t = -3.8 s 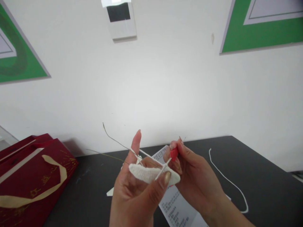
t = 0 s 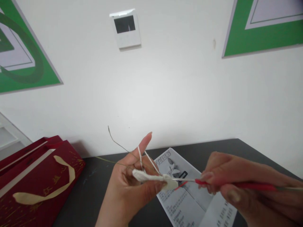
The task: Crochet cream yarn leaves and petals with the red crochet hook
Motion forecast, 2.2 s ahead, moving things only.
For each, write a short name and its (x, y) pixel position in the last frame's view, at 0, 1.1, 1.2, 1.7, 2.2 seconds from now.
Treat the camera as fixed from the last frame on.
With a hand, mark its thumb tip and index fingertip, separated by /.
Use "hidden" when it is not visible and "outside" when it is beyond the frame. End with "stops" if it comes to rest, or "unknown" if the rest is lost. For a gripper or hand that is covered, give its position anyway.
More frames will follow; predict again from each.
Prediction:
red crochet hook: hidden (217, 165) (211, 164) (198, 157) (190, 148)
cream crocheted leaf with wire stem: (155, 179) (160, 195) (160, 195) (157, 186) (151, 169)
left hand: (168, 177)/(150, 136) (169, 203)/(169, 149) (167, 203)/(169, 149) (166, 194)/(163, 145) (162, 162)/(148, 136)

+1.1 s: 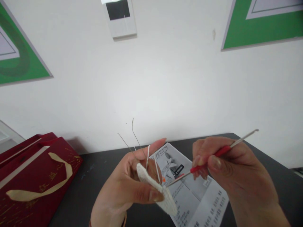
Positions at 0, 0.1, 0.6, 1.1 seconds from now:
red crochet hook: (213, 158) (207, 157) (195, 150) (187, 142)
cream crocheted leaf with wire stem: (156, 188) (156, 188) (153, 179) (147, 163)
left hand: (164, 196)/(166, 143) (163, 196)/(166, 143) (162, 187)/(159, 140) (158, 156)/(145, 130)
right hand: (205, 158)/(201, 164) (201, 153)/(198, 160) (194, 143)/(192, 152) (182, 135)/(181, 144)

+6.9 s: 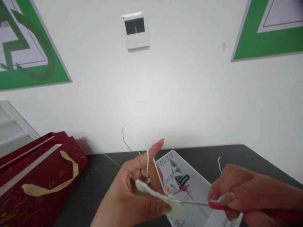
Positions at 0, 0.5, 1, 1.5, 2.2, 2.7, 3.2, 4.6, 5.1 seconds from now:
red crochet hook: hidden (238, 184) (197, 159) (197, 157) (221, 169) (228, 170) (234, 172) (192, 163) (200, 167)
cream crocheted leaf with wire stem: (160, 197) (165, 203) (157, 182) (155, 176) (150, 177) (152, 175) (152, 179) (158, 175) (164, 173)
left hand: (173, 206)/(160, 143) (174, 215)/(170, 150) (169, 189)/(158, 138) (163, 175)/(152, 136) (165, 168)/(144, 133) (166, 169)/(144, 132) (167, 167)/(134, 135) (166, 167)/(136, 133) (176, 166)/(138, 136)

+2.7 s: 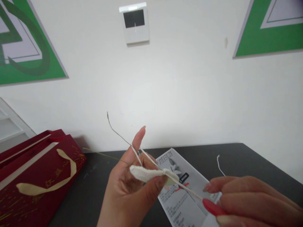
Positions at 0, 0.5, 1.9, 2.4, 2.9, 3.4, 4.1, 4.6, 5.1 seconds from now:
red crochet hook: (232, 169) (239, 171) (193, 162) (203, 166) (196, 168) (213, 170) (234, 168) (235, 175) (235, 167)
cream crocheted leaf with wire stem: (152, 175) (153, 178) (158, 174) (164, 172) (163, 170) (171, 172) (183, 172) (186, 186) (187, 176)
left hand: (166, 168)/(143, 130) (168, 166)/(133, 133) (167, 166)/(135, 131) (177, 164)/(137, 134) (155, 157)/(130, 131) (151, 159)/(138, 135) (115, 152)/(143, 131) (181, 186)/(159, 140) (166, 168)/(140, 130)

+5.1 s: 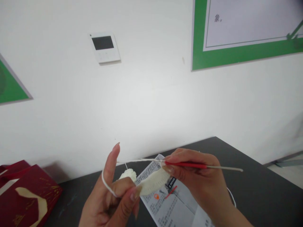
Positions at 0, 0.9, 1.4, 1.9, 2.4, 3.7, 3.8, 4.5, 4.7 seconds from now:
red crochet hook: (187, 165) (176, 179) (177, 173) (180, 171) (177, 176) (168, 173) (166, 169) (172, 160) (170, 161)
cream crocheted leaf with wire stem: (154, 182) (152, 190) (149, 185) (146, 184) (144, 188) (144, 186) (143, 186) (167, 206) (166, 208)
left hand: (137, 178)/(114, 147) (149, 179)/(128, 145) (138, 178)/(123, 146) unknown
right hand: (164, 168)/(169, 164) (155, 180)/(153, 183) (156, 174)/(154, 172) (160, 171)/(158, 168) (156, 177)/(154, 176) (153, 172)/(153, 169) (152, 173)/(152, 168) (162, 169)/(162, 165) (159, 171)/(159, 168)

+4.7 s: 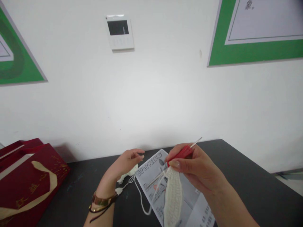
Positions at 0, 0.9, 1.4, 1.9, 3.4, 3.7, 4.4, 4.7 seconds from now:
red crochet hook: (180, 154) (177, 156) (183, 157) (171, 154) (177, 178) (168, 153) (180, 157) (183, 168)
cream crocheted leaf with wire stem: (173, 198) (163, 193) (158, 173) (156, 176) (147, 178) (150, 182) (151, 174) (153, 166)
left hand: (143, 152)/(146, 150) (127, 150)/(135, 183) (154, 174)/(150, 136) (156, 168)/(138, 136) (153, 169)/(146, 139) (155, 176)/(146, 141) (155, 165)/(132, 136) (154, 160)/(125, 134)
right hand: (169, 163)/(167, 160) (166, 165)/(165, 159) (166, 158)/(169, 153) (169, 149)/(163, 153) (161, 178)/(160, 171) (167, 148)/(164, 152) (175, 151)/(173, 152) (175, 162)/(172, 160)

